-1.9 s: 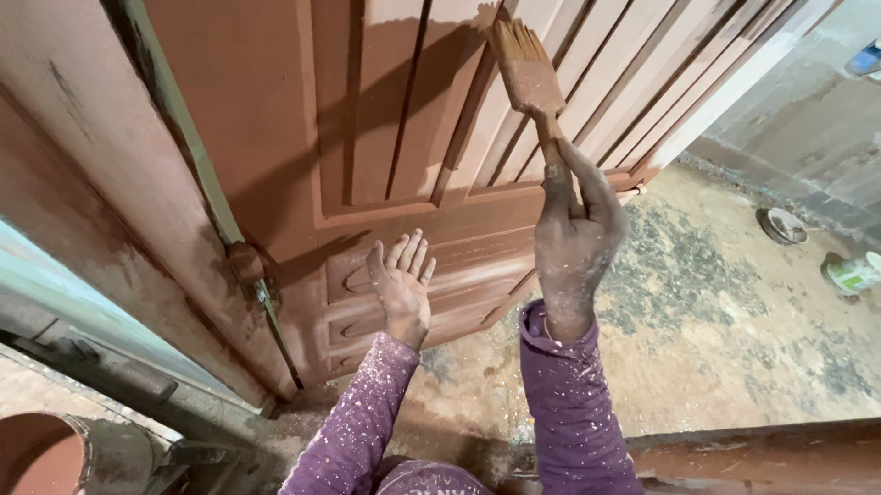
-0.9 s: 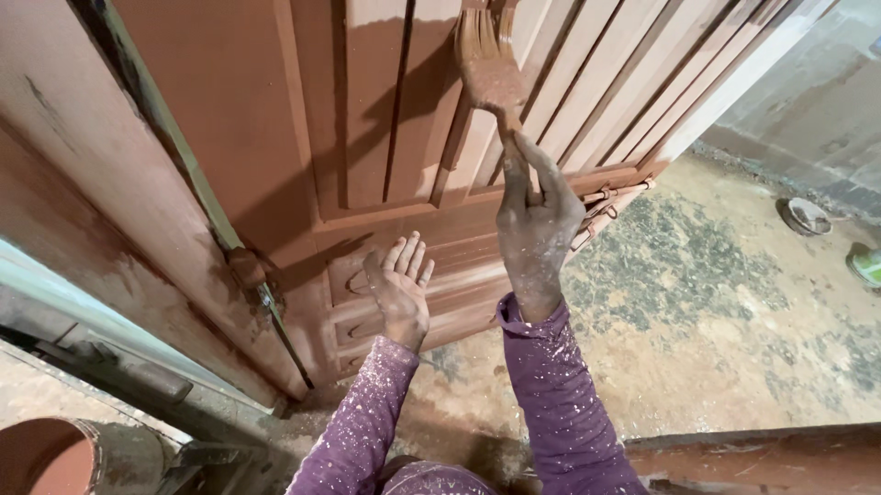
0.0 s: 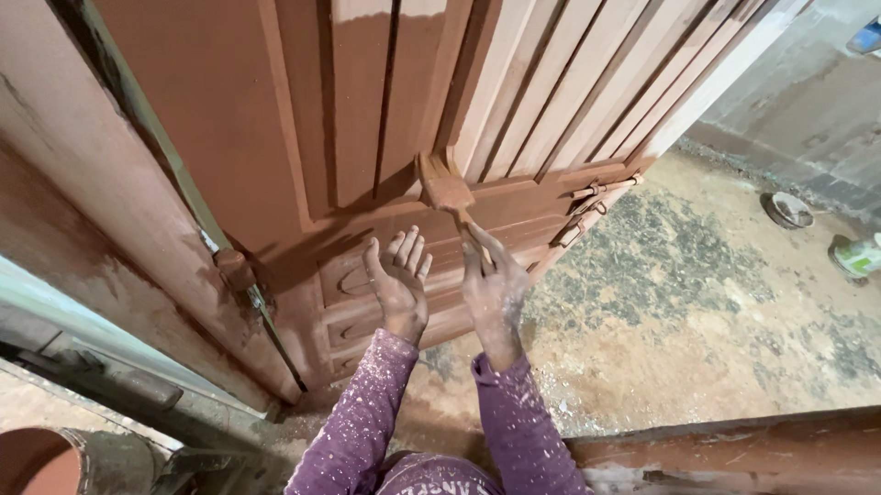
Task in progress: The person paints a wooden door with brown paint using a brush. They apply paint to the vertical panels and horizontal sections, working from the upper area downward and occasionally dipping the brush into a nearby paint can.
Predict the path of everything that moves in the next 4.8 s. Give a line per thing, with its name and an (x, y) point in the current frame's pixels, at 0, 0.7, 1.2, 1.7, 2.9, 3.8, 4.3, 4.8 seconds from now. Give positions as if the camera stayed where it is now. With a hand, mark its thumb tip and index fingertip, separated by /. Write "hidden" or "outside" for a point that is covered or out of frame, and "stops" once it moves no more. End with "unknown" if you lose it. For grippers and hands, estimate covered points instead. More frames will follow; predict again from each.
wide paintbrush coated in brown paint: (457, 205) (468, 178) (446, 218) (457, 203) (461, 206) (440, 236) (377, 257) (440, 245)
left hand: (369, 239)/(404, 226) (356, 241)/(396, 222) (368, 243)/(403, 231) (363, 254)/(397, 238) (346, 243)/(376, 234) (321, 241)/(340, 227) (250, 257)/(282, 230) (239, 254)/(265, 230)
right hand: (466, 250)/(472, 226) (522, 248)/(492, 208) (456, 255)/(459, 236) (466, 239)/(470, 215) (464, 254)/(472, 233) (463, 276)/(465, 262) (400, 294)/(393, 281) (437, 291)/(455, 265)

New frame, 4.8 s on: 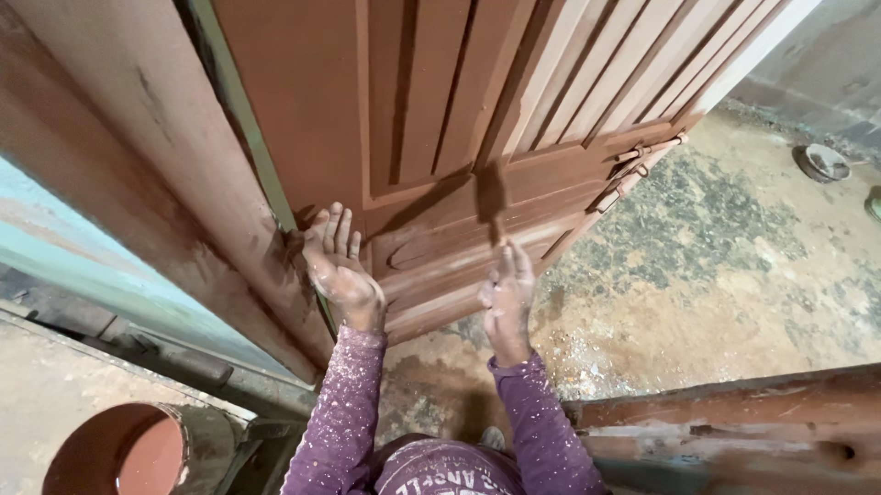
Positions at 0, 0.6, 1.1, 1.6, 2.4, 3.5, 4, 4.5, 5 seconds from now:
wide paintbrush coated in brown paint: (493, 216) (466, 216) (518, 112) (490, 158) (475, 183) (490, 133) (488, 194) (498, 156) (513, 132)
left hand: (308, 235)/(325, 210) (314, 232)/(330, 209) (319, 230)/(338, 206) (322, 223)/(341, 200) (324, 220)/(340, 202) (327, 222)/(347, 201) (335, 222)/(353, 201) (341, 222)/(361, 201) (347, 224)/(369, 204)
right hand: (493, 262)/(507, 236) (484, 243)/(486, 228) (548, 167)/(547, 139) (512, 206)/(513, 187) (498, 211)/(498, 195) (507, 189)/(511, 165) (502, 242)/(509, 224) (513, 209)/(519, 190) (532, 187)/(538, 167)

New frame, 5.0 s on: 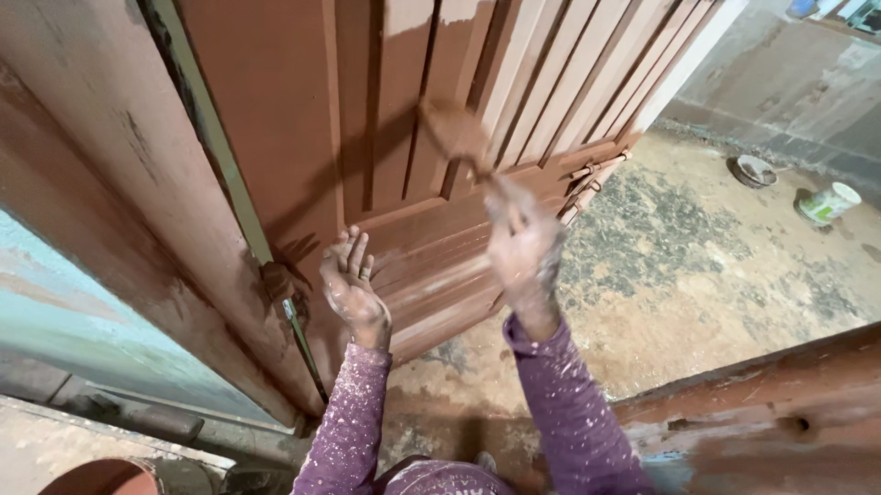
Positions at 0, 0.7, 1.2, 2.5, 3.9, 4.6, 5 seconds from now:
wide paintbrush coated in brown paint: (475, 155) (435, 236) (458, 150) (465, 237) (536, 92) (536, 102) (524, 119)
left hand: (323, 251)/(344, 232) (306, 259)/(325, 238) (296, 267)/(318, 247) (359, 275)/(375, 259) (375, 254)/(395, 238) (392, 241)/(408, 231) (423, 228)/(439, 217)
right hand: (496, 203)/(500, 185) (451, 262)/(451, 245) (481, 199)/(485, 183) (476, 263)/(476, 242) (547, 148)/(559, 118) (547, 148)/(559, 124) (533, 174)/(542, 147)

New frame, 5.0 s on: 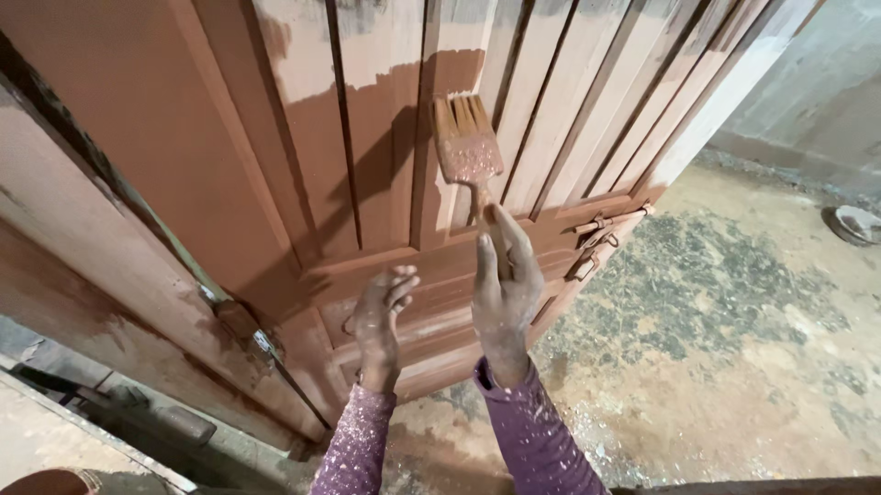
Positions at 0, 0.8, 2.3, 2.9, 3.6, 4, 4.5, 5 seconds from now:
wide paintbrush coated in brown paint: (475, 179) (472, 199) (487, 126) (487, 142) (491, 110) (485, 169) (486, 156) (487, 158)
left hand: (374, 281)/(400, 270) (487, 250)/(481, 252) (447, 245)/(464, 244) (445, 243)/(455, 247) (457, 254)/(465, 247) (442, 257)/(449, 248) (454, 266)/(461, 256) (442, 268)/(447, 263)
right hand: (485, 236)/(493, 210) (505, 240)/(486, 207) (490, 162)/(480, 139) (487, 175)/(477, 166) (495, 163)/(497, 132) (484, 201)/(480, 179) (488, 184)/(486, 165) (481, 216)/(505, 192)

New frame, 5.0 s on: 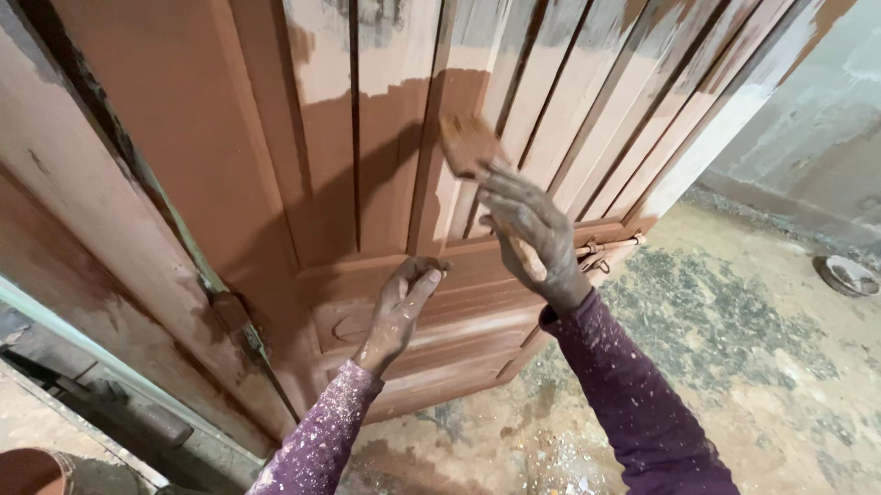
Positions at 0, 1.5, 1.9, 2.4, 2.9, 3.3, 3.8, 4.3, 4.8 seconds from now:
wide paintbrush coated in brown paint: (486, 170) (447, 152) (434, 154) (412, 176) (402, 160) (373, 163) (343, 189) (349, 165) (335, 190)
left hand: (436, 275)/(441, 271) (409, 282)/(420, 278) (391, 283)/(405, 278) (378, 285)/(391, 284) (364, 282)/(380, 281) (357, 282)/(375, 281) (336, 281)/(357, 278) (333, 285)/(354, 286) (339, 296)/(358, 297)
right hand: (477, 225)/(500, 202) (443, 213)/(444, 200) (434, 210)/(435, 207) (405, 219)/(407, 208) (397, 224)/(390, 215) (371, 224)/(364, 218) (339, 235)/(336, 223) (342, 242)/(334, 226) (334, 239)/(324, 232)

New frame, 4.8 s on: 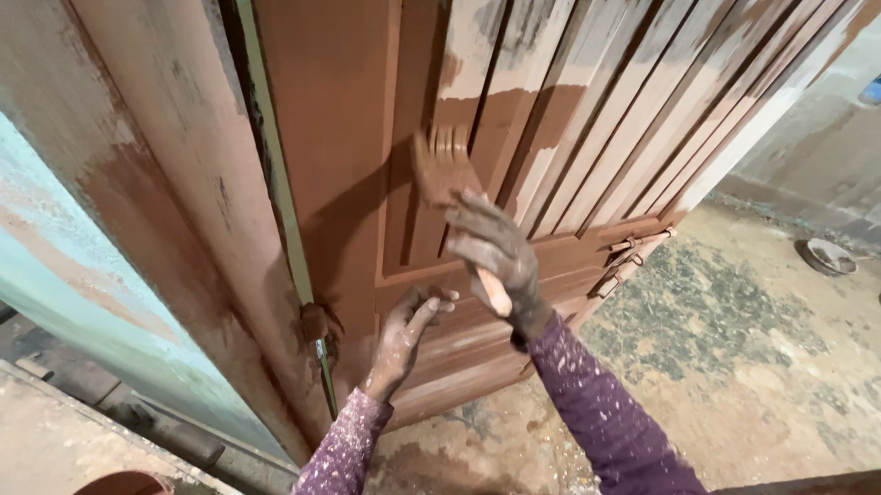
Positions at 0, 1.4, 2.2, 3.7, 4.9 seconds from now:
wide paintbrush coated in brown paint: (457, 201) (460, 194) (437, 305) (518, 203) (503, 208)
left hand: (433, 301)/(443, 300) (454, 304)/(462, 302) (379, 310)/(392, 303) (409, 309)/(420, 312) (431, 324)/(442, 318)
right hand: (455, 247)/(449, 241) (448, 253)/(447, 238) (436, 349)/(422, 335) (516, 274)/(511, 257) (498, 250)/(497, 242)

